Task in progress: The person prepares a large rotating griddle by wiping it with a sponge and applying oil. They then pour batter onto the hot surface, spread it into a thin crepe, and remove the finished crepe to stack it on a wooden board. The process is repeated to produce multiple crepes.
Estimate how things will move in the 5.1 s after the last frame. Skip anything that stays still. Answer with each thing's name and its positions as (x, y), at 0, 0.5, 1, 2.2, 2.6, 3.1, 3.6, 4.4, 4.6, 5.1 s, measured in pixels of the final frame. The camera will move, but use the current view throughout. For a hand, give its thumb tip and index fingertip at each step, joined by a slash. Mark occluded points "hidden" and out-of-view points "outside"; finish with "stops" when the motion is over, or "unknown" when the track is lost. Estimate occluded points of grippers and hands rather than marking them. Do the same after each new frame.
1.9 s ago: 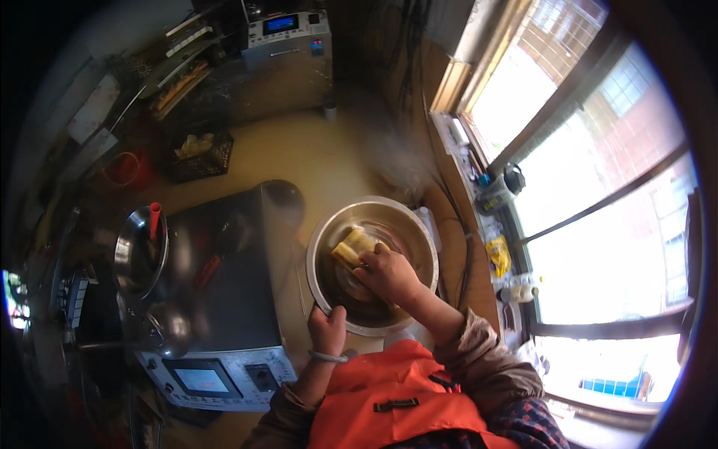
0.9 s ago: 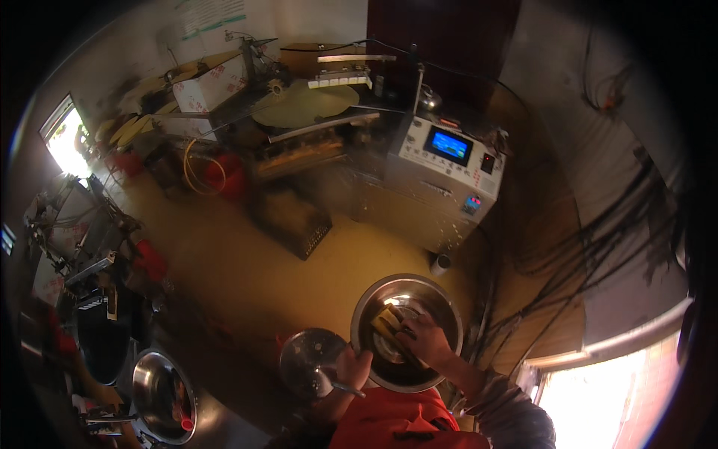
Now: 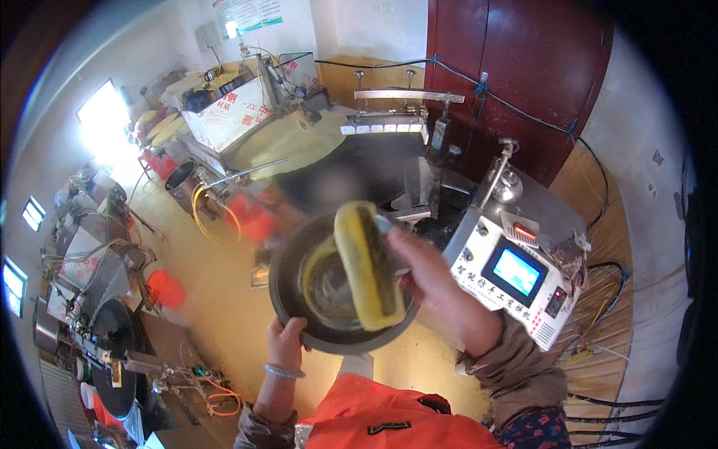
stainless steel basin: (342, 283) (240, 187) (201, 230) (218, 229) (214, 228) (214, 221) (215, 218) (202, 235) (206, 220) (310, 169)
yellow oiling sponge: (369, 266) (410, 150) (390, 150) (407, 174) (406, 182) (406, 185) (406, 186) (386, 175) (351, 178) (401, 140)
left hand: (301, 320)/(303, 320) (215, 247)/(214, 248) (188, 284)/(191, 287) (199, 275)/(201, 277) (197, 277)/(199, 279) (198, 273)/(199, 276) (198, 272)/(199, 272) (188, 286)/(190, 288) (185, 270)/(186, 272) (256, 208)/(259, 203)
right hand: (398, 234)/(386, 240) (427, 130)/(423, 135) (387, 145)/(391, 142) (402, 169)/(406, 170) (402, 175)/(407, 176) (400, 176)/(406, 176) (399, 179)/(404, 179) (380, 165)/(386, 168) (345, 169)/(349, 173) (408, 140)/(415, 135)

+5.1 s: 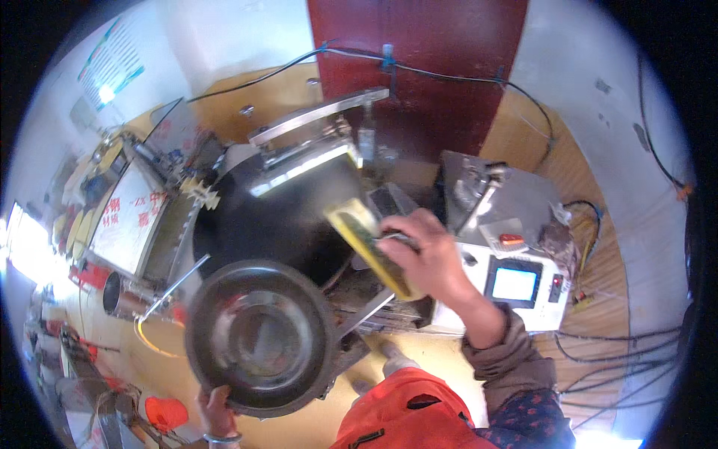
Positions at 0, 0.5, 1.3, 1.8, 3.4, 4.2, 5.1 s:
stainless steel basin: (261, 337) (597, 262) (538, 197) (505, 287) hidden hidden hidden
yellow oiling sponge: (370, 249) (531, 278) hidden hidden hidden hidden hidden
left hand: (226, 390)/(223, 379) (506, 280)/(506, 283) (543, 248)/(535, 256) outside (104, 354)/(104, 353) (117, 310)/(118, 310) (110, 294)/(110, 291)
right hand: (383, 247)/(386, 229) (542, 289)/(539, 273) (537, 208)/(535, 196) (341, 415)/(344, 407) (100, 348)/(103, 348) (112, 303)/(113, 310) (121, 296)/(124, 291)

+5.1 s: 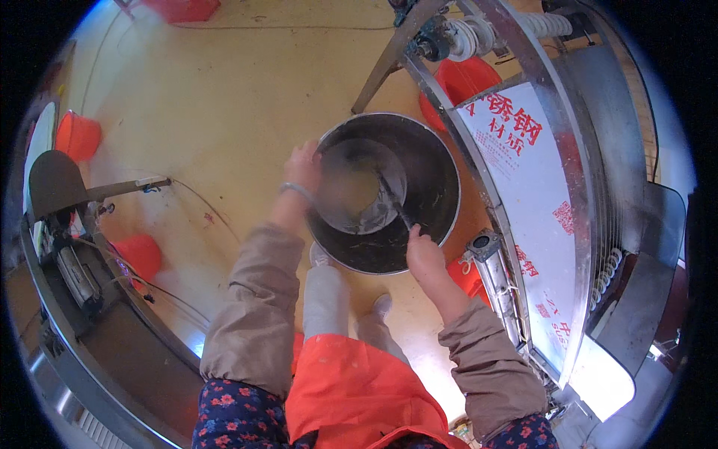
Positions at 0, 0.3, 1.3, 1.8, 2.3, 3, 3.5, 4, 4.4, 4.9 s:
long-handled metal ladle: (394, 202) (391, 214) (392, 252) (403, 248) (471, 372) outside (569, 432) (582, 404) stops
left hand: (318, 155)/(315, 143) (321, 159)/(322, 149) (317, 183)/(318, 176) (310, 159)/(305, 152) (292, 249)/(287, 244) (452, 400)/(452, 392) (501, 413)/(503, 408) (495, 426)/(497, 422) stops
right hand: (417, 245)/(421, 226) (427, 257)/(426, 238) (408, 275)/(410, 280) (435, 306)/(428, 307) (478, 429)/(462, 420) outside (555, 436)/(553, 437) (569, 410)/(569, 408) (563, 420)/(563, 418) (561, 418)/(562, 416)

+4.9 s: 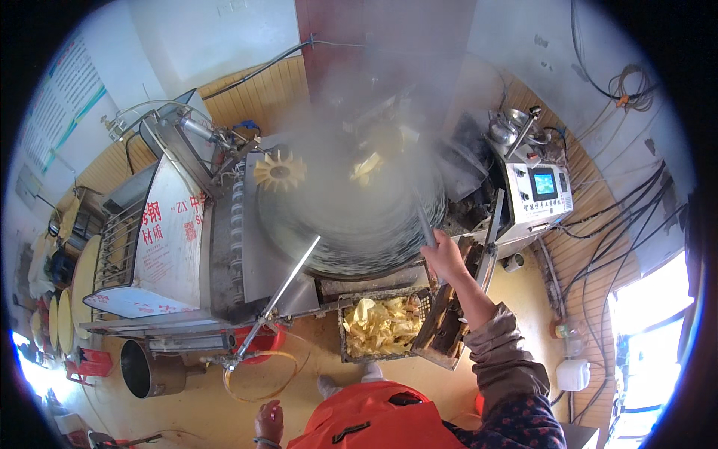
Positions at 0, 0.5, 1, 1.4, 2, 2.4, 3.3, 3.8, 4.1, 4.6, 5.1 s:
long-handled metal ladle: (415, 196) (430, 187) (434, 189) (439, 184) (434, 189) (430, 194) (423, 205) (413, 238) (372, 300) (116, 309) (118, 383)
left hand: (278, 409)/(277, 403) (280, 412)/(279, 407) (332, 235)/(329, 218) (361, 178)/(356, 160) (362, 189)/(360, 181) (356, 188)/(352, 180) (349, 223)/(346, 207) (284, 363)/(282, 355) (230, 404)/(228, 398) (178, 433)/(178, 430) (159, 426)/(159, 425)
right hand: (425, 249)/(428, 243) (434, 224)/(438, 211) (441, 235)/(446, 218) (453, 248)/(459, 229) (450, 256)/(456, 237) (448, 266)/(453, 241) (445, 284)/(450, 257) (446, 288)/(433, 284) (419, 367)/(396, 352) outside (133, 393)/(136, 392)

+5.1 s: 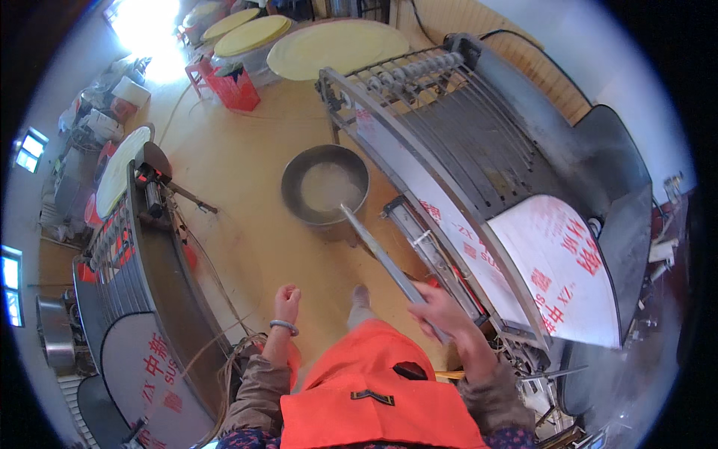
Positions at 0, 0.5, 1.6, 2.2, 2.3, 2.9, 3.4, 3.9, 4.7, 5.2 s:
long-handled metal ladle: (375, 247) (343, 196) (340, 201) (330, 205) (329, 204) (330, 193) (388, 296) outside (619, 400) (624, 401)
left hand: (298, 289)/(295, 285) (292, 213)/(275, 213) (294, 205)/(288, 205) (294, 205)/(288, 202) (294, 205)/(288, 202) (288, 205)/(280, 205) (280, 226)/(279, 224) (399, 330)/(406, 322) (499, 391)/(513, 381) (507, 428)/(520, 418)
right hand: (412, 310)/(409, 305) (352, 216)/(359, 219) (359, 212)/(361, 209) (333, 213)/(336, 214) (331, 211)/(334, 213) (341, 225)/(343, 228) (407, 375)/(392, 361) outside (594, 414)/(602, 413) (596, 420)/(607, 415)

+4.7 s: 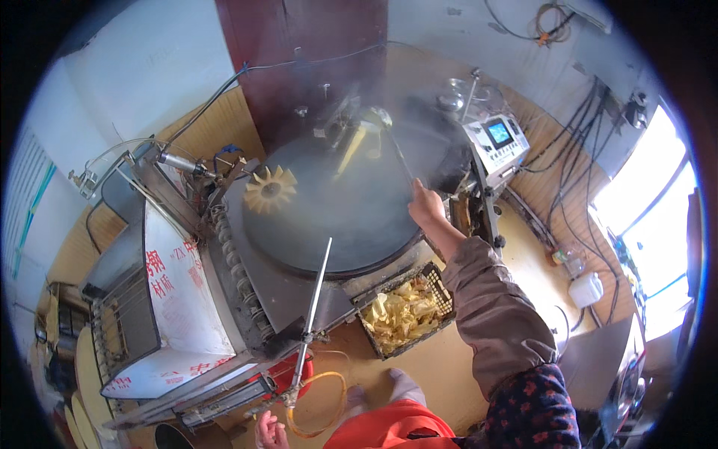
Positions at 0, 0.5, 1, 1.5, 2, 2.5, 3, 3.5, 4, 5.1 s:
long-handled metal ladle: (398, 154) (408, 137) (414, 134) (414, 152) (399, 192) (394, 201) (394, 209) (412, 253) (146, 392) (205, 447)
left hand: (280, 427)/(269, 413) (331, 424)/(317, 411) (339, 420)/(325, 408) (338, 419)/(324, 407) (339, 417)/(326, 404) (338, 422)/(323, 411) (341, 428)/(325, 418) (318, 448)/(302, 441) outside outside
right hand: (411, 206)/(417, 183) (431, 188)/(430, 164) (440, 178)/(434, 156) (452, 207)/(444, 179) (453, 248)/(444, 221) (450, 257)/(440, 231) (450, 265)/(438, 240) (483, 280)/(483, 290) outside (196, 444)/(204, 447)

